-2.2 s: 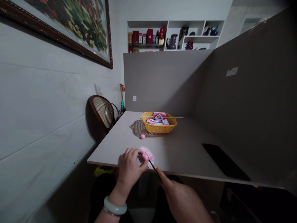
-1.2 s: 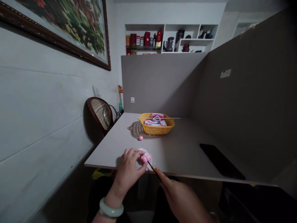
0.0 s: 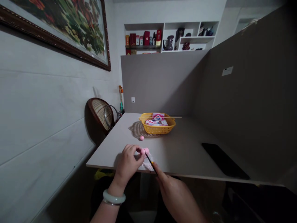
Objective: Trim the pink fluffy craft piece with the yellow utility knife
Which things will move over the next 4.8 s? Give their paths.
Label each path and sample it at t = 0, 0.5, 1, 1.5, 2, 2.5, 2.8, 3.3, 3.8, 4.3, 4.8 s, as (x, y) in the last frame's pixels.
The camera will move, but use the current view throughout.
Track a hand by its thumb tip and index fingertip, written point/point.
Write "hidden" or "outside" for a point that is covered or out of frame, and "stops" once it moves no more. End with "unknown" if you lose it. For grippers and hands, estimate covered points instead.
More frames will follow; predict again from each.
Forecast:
yellow utility knife: (152, 164) (152, 160) (151, 157) (159, 167) (157, 168) (152, 162) (155, 168) (155, 169) (153, 166) (151, 164) (150, 163)
pink fluffy craft piece: (145, 151) (145, 151) (145, 150) (150, 159) (151, 159) (149, 156) (149, 157) (148, 156) stops
left hand: (142, 152)/(142, 152) (143, 151)/(143, 151) (143, 150)/(142, 151) (149, 161)/(147, 154) (150, 162)/(149, 159) (147, 159)/(146, 157) (146, 158)/(145, 156) (145, 159)/(144, 157) stops
right hand: (164, 181)/(153, 164) (162, 176)/(152, 157) (159, 170)/(150, 153) (171, 184)/(160, 168) (169, 187)/(159, 169) (164, 179)/(153, 162) (168, 186)/(155, 166) (169, 188)/(156, 168) (167, 184)/(153, 165) (165, 181)/(152, 163) (165, 180)/(152, 162)

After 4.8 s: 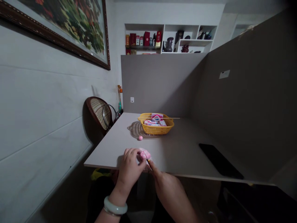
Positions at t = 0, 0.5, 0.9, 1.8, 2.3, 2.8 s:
yellow utility knife: (149, 162) (152, 167) (151, 166) (154, 169) (155, 169) (151, 164)
right hand: (164, 180)/(151, 162) (164, 184)/(152, 166) (165, 184)/(152, 166) (166, 185)/(153, 168) (168, 187)/(155, 168) (166, 182)/(153, 165)

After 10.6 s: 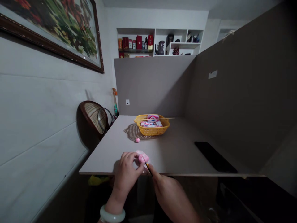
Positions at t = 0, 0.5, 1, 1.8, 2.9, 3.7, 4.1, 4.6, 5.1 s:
yellow utility knife: (147, 165) (148, 166) (151, 172) (151, 171) (153, 175) (147, 166) (149, 170) (150, 171) (148, 167)
right hand: (161, 182)/(149, 165) (160, 181)/(148, 166) (163, 187)/(152, 171) (164, 189)/(153, 171) (164, 192)/(154, 172) (159, 183)/(149, 166) (165, 189)/(152, 170) (163, 190)/(151, 170) (161, 185)/(150, 167)

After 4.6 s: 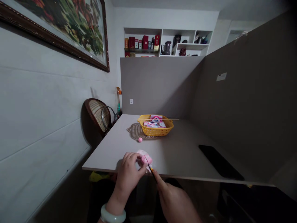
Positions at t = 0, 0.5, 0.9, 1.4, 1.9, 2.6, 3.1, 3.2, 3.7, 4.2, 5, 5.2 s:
yellow utility knife: (152, 171) (150, 167) (155, 175) (154, 173) (151, 166) (150, 167) (153, 171) (149, 165) stops
right hand: (165, 191)/(153, 170) (163, 186)/(152, 168) (168, 196)/(156, 176) (167, 194)/(155, 173) (164, 185)/(152, 167) (162, 183)/(151, 166) (165, 189)/(154, 170) (162, 183)/(151, 165) (164, 186)/(152, 167) (162, 184)/(151, 166) stops

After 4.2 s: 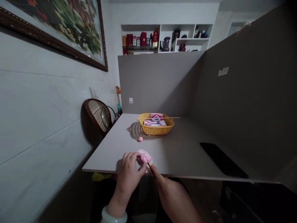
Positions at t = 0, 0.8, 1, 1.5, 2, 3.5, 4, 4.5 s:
yellow utility knife: (150, 166) (150, 166) (150, 166) (149, 164) (150, 165) (154, 172) (149, 166) (151, 169)
right hand: (163, 185)/(151, 166) (162, 182)/(150, 165) (162, 183)/(150, 166) (163, 182)/(151, 164) (164, 186)/(152, 166) (168, 191)/(154, 171) (166, 187)/(153, 166) (166, 189)/(153, 170)

